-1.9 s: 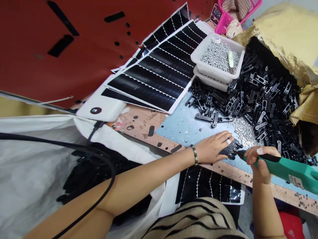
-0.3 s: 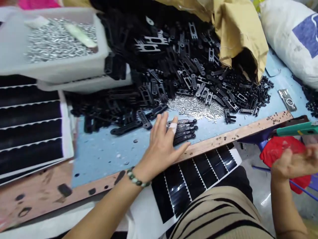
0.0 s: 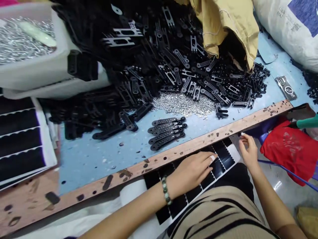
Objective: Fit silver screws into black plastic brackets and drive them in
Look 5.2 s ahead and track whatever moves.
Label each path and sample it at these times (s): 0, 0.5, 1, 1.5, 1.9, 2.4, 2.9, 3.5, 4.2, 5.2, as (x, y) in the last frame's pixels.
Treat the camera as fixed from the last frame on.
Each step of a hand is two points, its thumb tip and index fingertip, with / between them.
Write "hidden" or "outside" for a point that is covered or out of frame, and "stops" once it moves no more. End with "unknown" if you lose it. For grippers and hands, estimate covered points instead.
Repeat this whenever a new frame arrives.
narrow black adhesive pad strip: (237, 140) (219, 115) (205, 124) (113, 151) hidden hidden hidden hidden hidden hidden
left hand: (211, 165)/(218, 157) (218, 118)/(222, 110) (203, 128)/(206, 125) (111, 163)/(134, 155) (144, 172)/(153, 159) (148, 169)/(155, 154) (141, 171)/(150, 157) (142, 167)/(152, 153) (150, 162)/(156, 146) (219, 156)/(220, 144)
right hand: (241, 139)/(240, 134) (222, 116)/(220, 117) (208, 127)/(207, 126) (168, 152)/(164, 145) (159, 145)/(162, 149) (160, 145)/(160, 142) (150, 152)/(147, 143) (160, 139)/(165, 140) (167, 144)/(166, 137) (223, 138)/(226, 138)

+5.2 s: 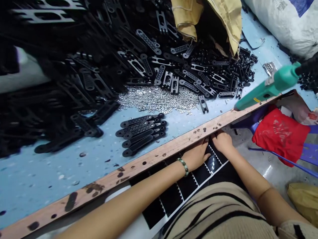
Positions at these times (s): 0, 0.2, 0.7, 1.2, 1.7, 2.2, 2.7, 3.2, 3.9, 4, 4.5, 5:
wide black adhesive pad strip: (214, 144) (215, 143) (239, 134) (153, 141) (89, 186) (111, 177) hidden hidden hidden (110, 174) (52, 189) hidden
left hand: (209, 153)/(210, 141) (209, 154)/(211, 140) (220, 150)/(220, 153) (164, 143)/(174, 128) (86, 183)/(106, 162) (105, 176)/(120, 154) (109, 172)/(124, 151) (113, 169)/(127, 149) (113, 169)/(125, 149) (107, 166)/(123, 151) (59, 172)/(88, 157) (98, 178)/(112, 155)
right hand: (213, 134)/(216, 134) (215, 131)/(216, 132) (243, 128)/(239, 132) (182, 149)/(172, 130) (131, 141)/(146, 138) (124, 140)/(138, 138) (125, 139)/(139, 138) (134, 138)/(142, 136) (139, 139)/(141, 141) (134, 137)/(131, 136) (92, 156)/(79, 158) (113, 140)/(123, 140)

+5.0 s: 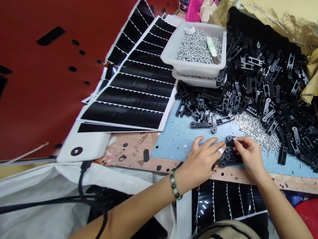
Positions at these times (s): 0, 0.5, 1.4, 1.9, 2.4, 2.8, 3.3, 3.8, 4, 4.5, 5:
bunch of assembled black plastic brackets: (230, 151) (230, 151) (230, 151) (230, 151) (230, 151) (230, 151) (231, 153) (232, 153) (233, 154) (241, 161) (232, 155)
left hand: (214, 160)/(227, 150) (218, 157)/(229, 148) (225, 150)/(233, 141) (228, 150)/(235, 140) (223, 151)/(234, 142) (225, 151)/(235, 141) (231, 167)/(234, 135) (231, 164)/(238, 141) (231, 164)/(239, 141) (242, 166)/(241, 164) (227, 156)/(231, 138)
right hand: (234, 141)/(233, 142) (234, 142)/(233, 143) (241, 138)/(239, 139) (240, 138)/(239, 140) (241, 137)/(241, 139) (240, 138)/(239, 141) (237, 151)/(237, 138) (235, 156)/(231, 150) (236, 166)/(231, 154) (260, 161)/(254, 142) (242, 136)/(239, 136)

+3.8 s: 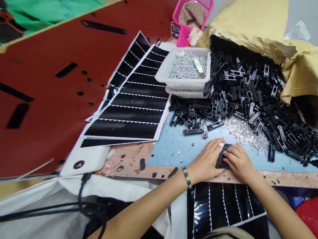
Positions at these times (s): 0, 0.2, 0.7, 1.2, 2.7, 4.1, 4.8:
bunch of assembled black plastic brackets: (224, 157) (225, 158) (231, 162) (224, 159) (221, 153) stops
wide black adhesive pad strip: hidden hidden hidden hidden (218, 187) (207, 189) (210, 186)
left hand: (223, 167)/(228, 144) (223, 167)/(228, 144) (229, 164)/(230, 164) (217, 159)/(221, 142) (217, 184)/(230, 167) (209, 182)/(219, 167) (211, 180)/(221, 163)
right hand: (226, 159)/(222, 154) (228, 168)/(222, 157) (243, 158)/(238, 142) (230, 139)/(229, 140) (233, 160)/(233, 160) (226, 156)/(225, 157) (226, 156)/(226, 158)

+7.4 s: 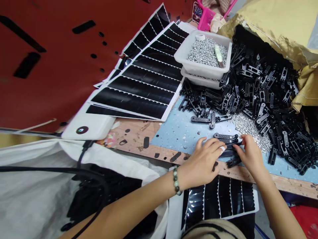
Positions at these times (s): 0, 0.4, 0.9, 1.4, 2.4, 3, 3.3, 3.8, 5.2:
bunch of assembled black plastic brackets: (230, 148) (230, 148) (230, 148) (230, 148) (230, 148) (230, 148) (230, 148) (229, 147) (258, 161)
left hand: (215, 164)/(228, 151) (218, 168)/(228, 150) (211, 159)/(219, 147) (213, 159)/(221, 146) (215, 147)/(219, 138) (215, 151)/(219, 140) (215, 151)/(219, 140) (216, 148)/(222, 139) (234, 172)/(236, 169)
right hand: (236, 146)/(238, 142) (223, 167)/(217, 166) (228, 139)/(227, 141) (229, 139)/(232, 139) (233, 133)/(234, 139) (229, 133)/(230, 139) (229, 132)/(230, 139) (227, 134)/(231, 138) (257, 161)/(254, 155)

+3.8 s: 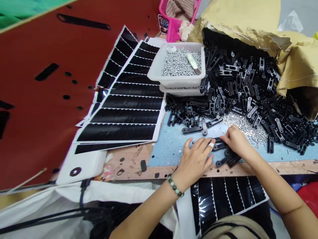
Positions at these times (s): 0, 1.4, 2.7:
bunch of assembled black plastic brackets: (222, 149) (239, 156) (231, 148)
left hand: (212, 153)/(216, 143) (232, 172)/(234, 169) (230, 157)/(233, 137)
right hand: (221, 137)/(226, 139) (253, 154)/(250, 149) (232, 163)/(229, 147)

